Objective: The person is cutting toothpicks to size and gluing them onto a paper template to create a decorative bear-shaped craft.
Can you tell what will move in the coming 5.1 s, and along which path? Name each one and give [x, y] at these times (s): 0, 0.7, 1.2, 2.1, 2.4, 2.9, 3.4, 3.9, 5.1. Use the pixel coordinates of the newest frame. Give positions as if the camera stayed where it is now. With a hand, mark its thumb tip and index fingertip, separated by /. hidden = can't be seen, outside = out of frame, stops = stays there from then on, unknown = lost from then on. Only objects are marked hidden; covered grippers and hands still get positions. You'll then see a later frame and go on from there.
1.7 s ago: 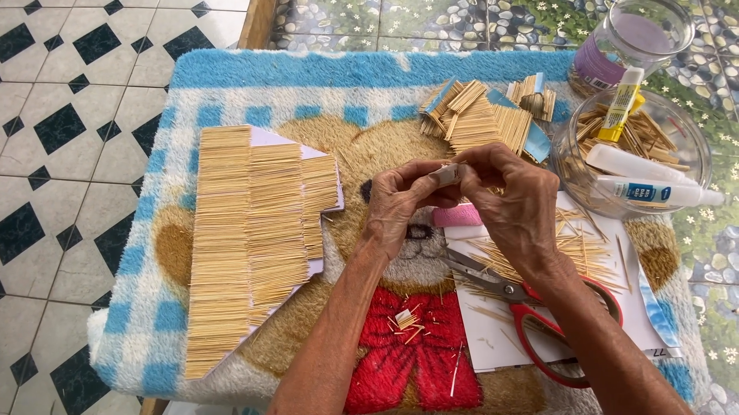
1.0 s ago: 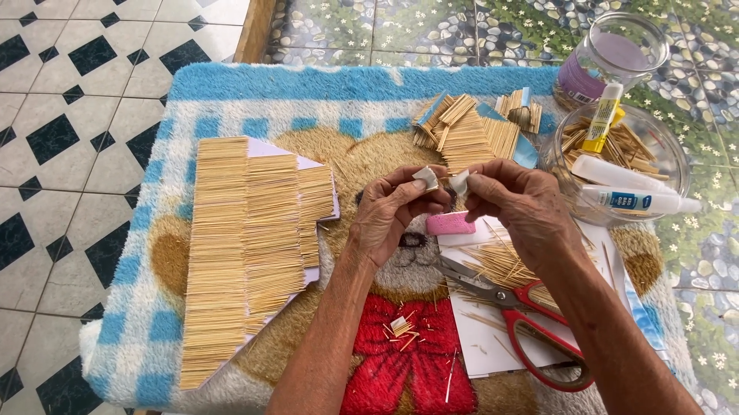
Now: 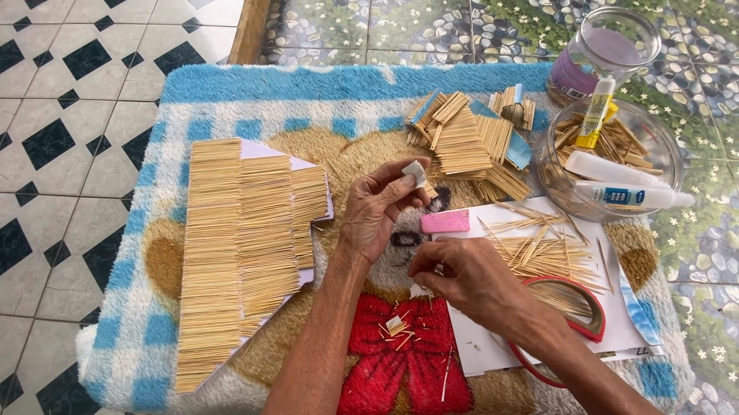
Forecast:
red-handled scissors: [543, 314] [543, 314] [543, 314] [543, 314] [543, 314] [543, 314] [543, 314] [543, 314] [524, 306]
left hand: [410, 178]/[416, 160] [408, 172]/[429, 172] [431, 197]/[428, 182] [436, 187]/[432, 174] [427, 180]/[432, 179] [442, 197]/[434, 167] [436, 189]/[431, 180] [435, 186]/[430, 177] [415, 184]/[417, 177]
right hand: [419, 278]/[412, 274] [448, 192]/[445, 185] [445, 181]/[448, 176] [443, 176]/[444, 172] [440, 184]/[444, 176] [445, 192]/[446, 179] [439, 183]/[440, 174] [437, 175]/[440, 170] [551, 340]/[540, 297]

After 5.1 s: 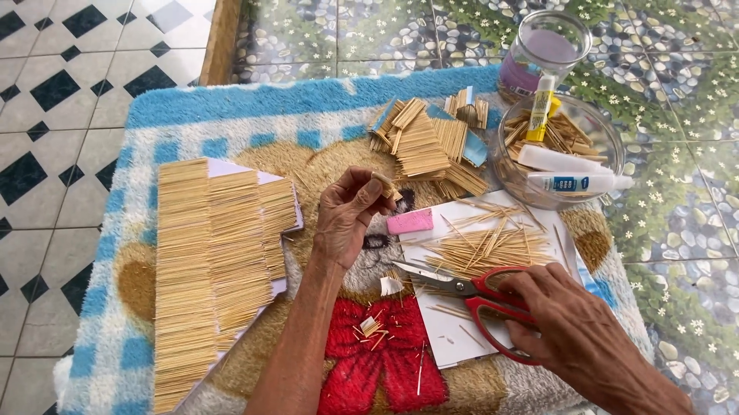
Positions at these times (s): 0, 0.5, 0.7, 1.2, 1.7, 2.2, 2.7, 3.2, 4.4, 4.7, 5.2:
red-handled scissors: [483, 295] [515, 311] [525, 305] [489, 251] [469, 242] [465, 243] [456, 238] [452, 240] [476, 270] [496, 275] [496, 275]
small patch of glued toothpicks: [388, 188] [389, 192] [390, 190] [397, 191] [396, 194] [391, 193] [395, 190] [394, 192] [395, 188] [401, 182] [371, 175]
left hand: [374, 188]/[376, 181] [372, 189]/[374, 182] [374, 189]/[376, 182] [384, 194]/[386, 186] [390, 198]/[392, 189] [389, 201]/[392, 190] [389, 198]/[390, 191] [387, 200]/[388, 190] [381, 193]/[383, 187] [385, 191]/[384, 184] [359, 178]/[360, 176]
right hand: [514, 326]/[502, 286] [530, 348]/[530, 295] [517, 359]/[542, 288] [474, 289]/[502, 233] [466, 277]/[478, 238] [455, 281]/[468, 237] [455, 270]/[463, 231] [440, 275]/[468, 246] [484, 292]/[491, 265] [413, 227]/[425, 188] [354, 179]/[365, 172]

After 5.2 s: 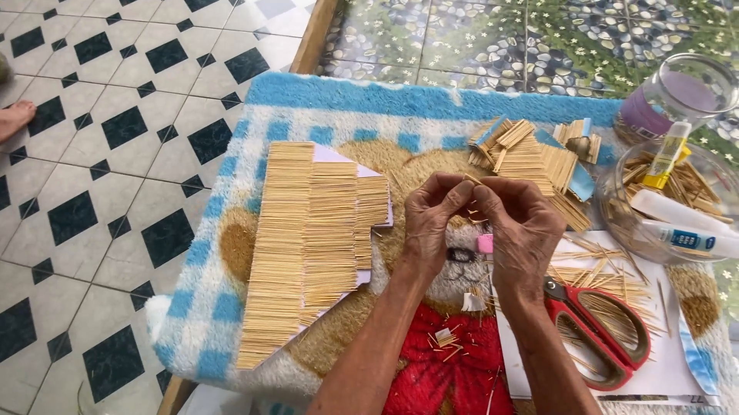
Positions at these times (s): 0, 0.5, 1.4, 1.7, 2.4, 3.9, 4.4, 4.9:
small patch of glued toothpicks: [473, 184] [482, 207] stops
thin cut toothpick sliver: [471, 179] [506, 188] [372, 166] stops
left hand: [469, 185]/[467, 184] [448, 171]/[467, 170] [196, 142]/[217, 144] [197, 140]/[218, 143] [203, 137]/[221, 143] [215, 137]/[229, 143] stops
right hand: [473, 186]/[484, 180] [511, 196]/[517, 192] [373, 162]/[380, 157] [369, 163]/[372, 159] stops

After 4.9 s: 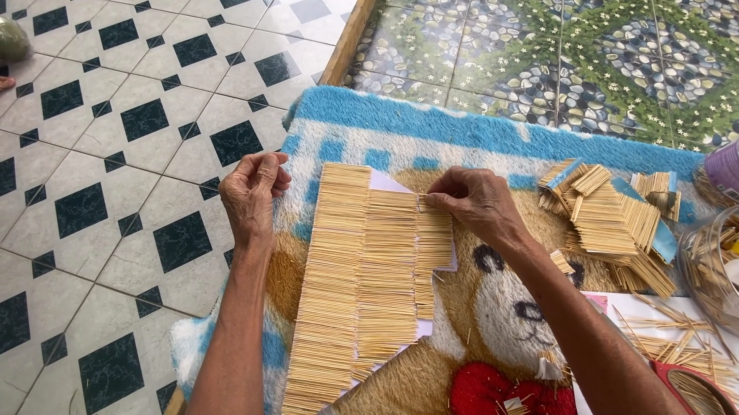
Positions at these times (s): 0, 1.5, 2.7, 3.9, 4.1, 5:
thin cut toothpick sliver: [425, 197] [426, 200] [424, 201] [426, 194] [426, 196] [481, 249]
right hand: [429, 198]/[431, 195] [426, 206]/[429, 196] [423, 205]/[428, 200] [425, 199]/[428, 193] [424, 201]/[426, 195] [497, 253]/[487, 245]

